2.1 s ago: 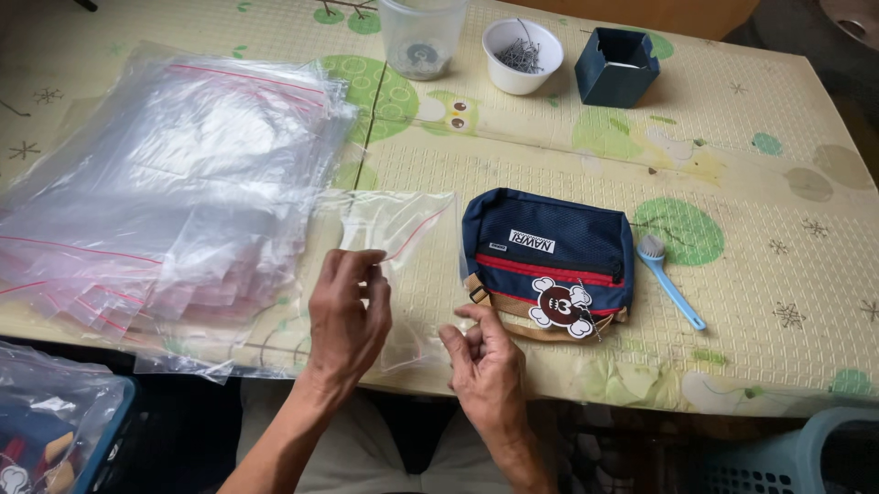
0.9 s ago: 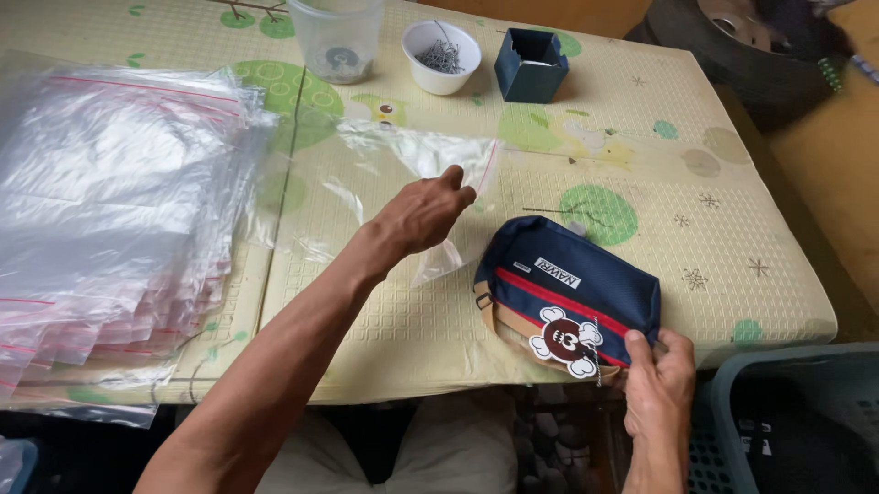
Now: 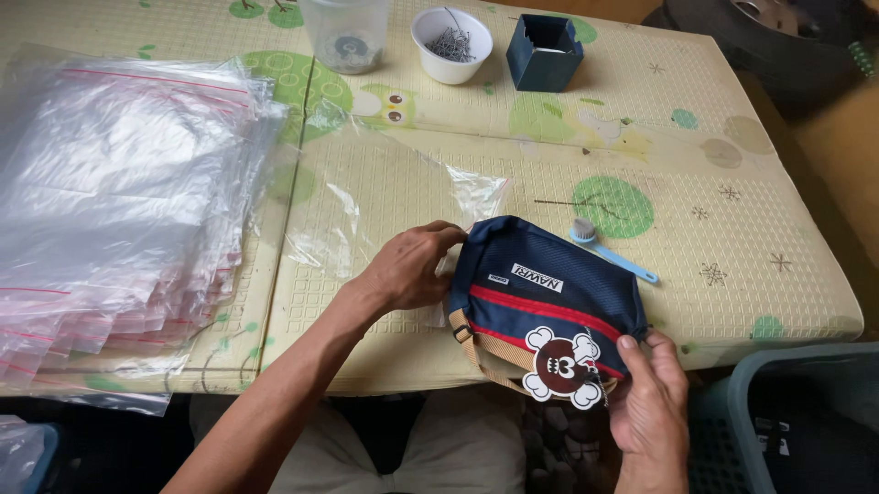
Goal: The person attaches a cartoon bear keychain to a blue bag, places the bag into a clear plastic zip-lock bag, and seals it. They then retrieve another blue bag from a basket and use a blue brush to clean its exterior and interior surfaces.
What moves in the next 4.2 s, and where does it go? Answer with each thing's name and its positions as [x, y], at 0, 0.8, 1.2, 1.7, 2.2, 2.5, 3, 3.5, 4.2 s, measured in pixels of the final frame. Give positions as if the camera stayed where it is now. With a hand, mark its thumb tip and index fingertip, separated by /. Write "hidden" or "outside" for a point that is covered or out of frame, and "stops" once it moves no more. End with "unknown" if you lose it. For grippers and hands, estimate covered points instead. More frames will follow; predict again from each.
navy pouch with red zipper and bear tag: [545, 302] [498, 255] [451, 234] [417, 220] [429, 229] [387, 220] [365, 221] [393, 234] [393, 241]
clear plastic zip-lock bag: [385, 206] [382, 210] [387, 208] [383, 214] [403, 225] [387, 226] [390, 231] [408, 249] [399, 249]
left hand: [446, 275]/[468, 237] [431, 292]/[458, 241] [429, 284]/[452, 243] [448, 294]/[461, 244] [488, 296]/[496, 252] [489, 313]/[491, 210] [281, 251]/[265, 218] [286, 282]/[269, 258] [389, 224]/[386, 185]
right hand: [625, 337]/[635, 329] [558, 282]/[579, 277] [513, 257]/[522, 254] [472, 268]/[503, 254] [507, 256]/[508, 242] [484, 243]/[468, 248] [486, 241]/[475, 245] [508, 310]/[514, 300] [392, 231]/[415, 185]

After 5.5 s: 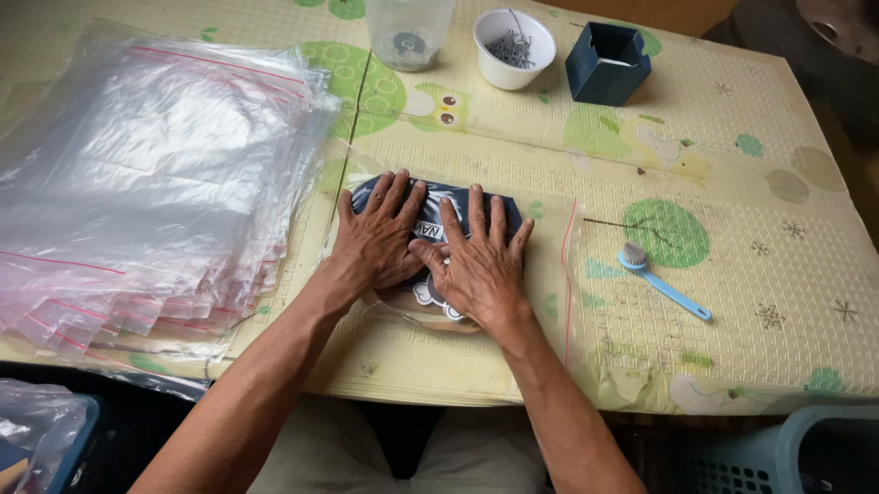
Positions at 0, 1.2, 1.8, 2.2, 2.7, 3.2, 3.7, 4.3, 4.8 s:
left hand: [428, 247]/[425, 185] [493, 252]/[476, 204] [562, 199]/[573, 201] [564, 201]/[569, 201] [567, 203]/[566, 198] [573, 200]/[573, 199] [580, 195]/[575, 200] [565, 193]/[577, 201] [561, 199]/[574, 206]
right hand: [411, 244]/[447, 202] [519, 212]/[536, 199] [578, 200]/[595, 197] [577, 202]/[575, 202] [576, 201]/[570, 199] [578, 207]/[570, 206] [579, 210]/[571, 210] [573, 227]/[566, 231] [568, 270]/[561, 276]

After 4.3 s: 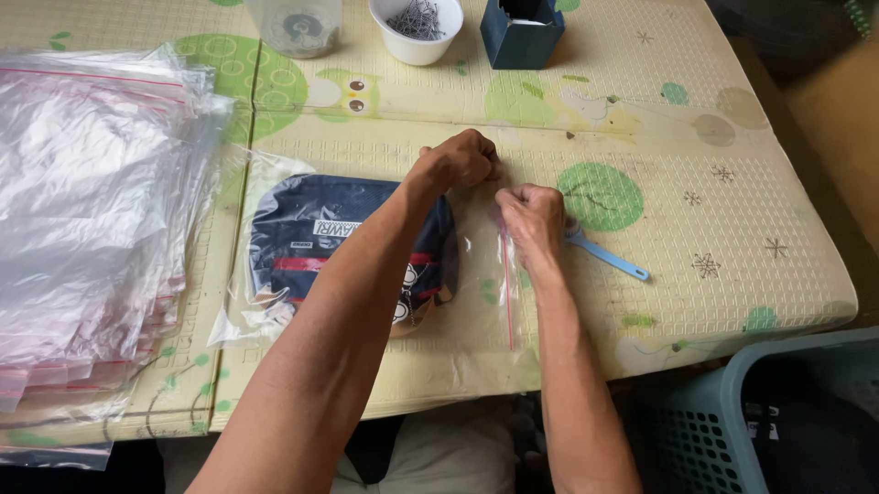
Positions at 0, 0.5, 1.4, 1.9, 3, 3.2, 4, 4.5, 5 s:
navy pouch with red zipper and bear tag: [346, 251] [346, 251] [346, 251] [346, 251] [354, 261] [352, 278] outside outside outside
clear plastic zip-lock bag: [374, 261] [374, 263] [371, 261] [373, 262] [363, 268] [353, 284] outside outside outside
left hand: [487, 170]/[501, 178] [484, 177]/[499, 182] [478, 177]/[492, 186] [484, 178]/[492, 188] [270, 265]/[246, 248] [255, 287]/[235, 276] outside outside outside
right hand: [502, 204]/[497, 209] [498, 252]/[494, 259] [514, 341]/[502, 352] [513, 347]/[505, 365] [425, 278]/[455, 256] [420, 288]/[443, 253] outside outside outside

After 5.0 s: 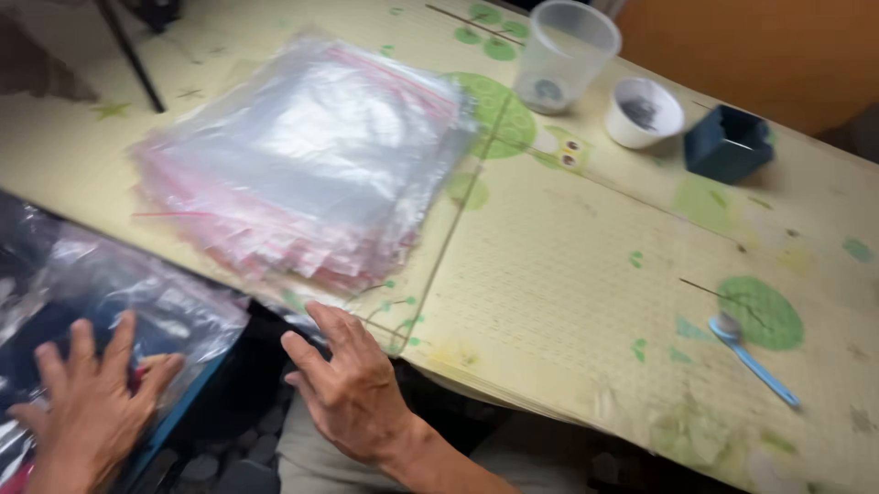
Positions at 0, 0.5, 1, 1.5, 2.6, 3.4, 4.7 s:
navy pouch with tan strap: hidden hidden outside outside outside [765, 345] [679, 279]
left hand: [181, 349]/[124, 315] [532, 415]/[543, 339] [704, 472]/[707, 408] [727, 474]/[737, 417] outside/[844, 463] [667, 341]/[658, 327] [606, 239]/[601, 215]
right hand: [294, 370]/[290, 336] [655, 452]/[670, 430] outside outside outside [799, 380]/[830, 366] [816, 409]/[820, 384]

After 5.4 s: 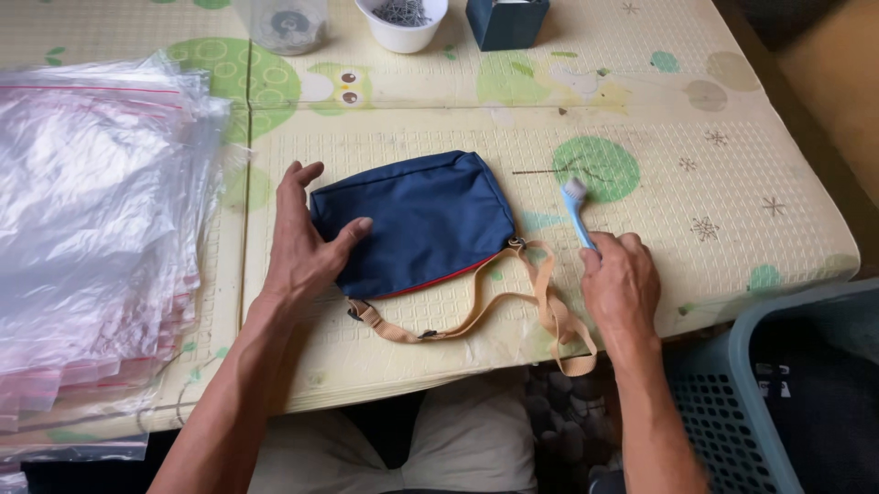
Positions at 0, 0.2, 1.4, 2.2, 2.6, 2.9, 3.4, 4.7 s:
small light blue brush: [580, 220] [583, 202] [524, 183] [506, 248] [441, 291] [512, 237] [423, 185] [353, 223]
left hand: [369, 221]/[316, 163] [377, 250]/[312, 170] [388, 282]/[317, 202] [393, 308]/[312, 201] [378, 282]/[362, 224] [379, 277]/[363, 224] [380, 281]/[342, 207] [390, 302]/[257, 199]
right hand: [583, 254]/[591, 243] [606, 236]/[599, 239] [535, 221]/[526, 234] [507, 289]/[510, 305] [463, 325]/[470, 337] [541, 257]/[536, 286] [428, 217]/[425, 243] [370, 236]/[379, 268]

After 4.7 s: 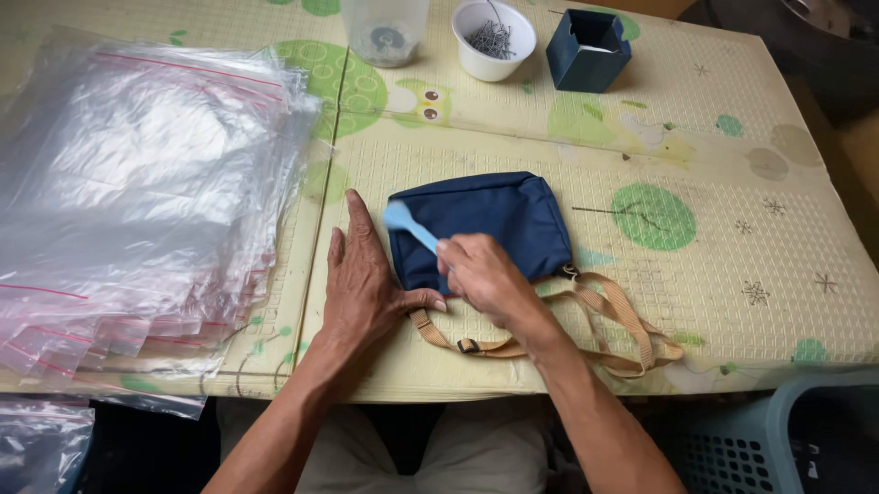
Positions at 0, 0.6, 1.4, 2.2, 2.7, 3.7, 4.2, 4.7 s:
small light blue brush: [416, 229] [531, 281] [546, 240] [573, 281] [545, 279] [548, 300] [575, 309] [575, 237]
left hand: [454, 310]/[348, 194] [448, 309]/[419, 219] [428, 307]/[449, 274] [442, 246]/[435, 253] [448, 251]/[438, 258] [446, 258]/[434, 263] [445, 261]/[435, 268] [448, 273]/[441, 277]
right hand: [441, 244]/[444, 276] [552, 321]/[544, 340] [582, 274]/[566, 288] [594, 296]/[597, 319] [553, 293]/[539, 318] [562, 327]/[553, 345] [603, 337]/[605, 353] [597, 262]/[585, 286]

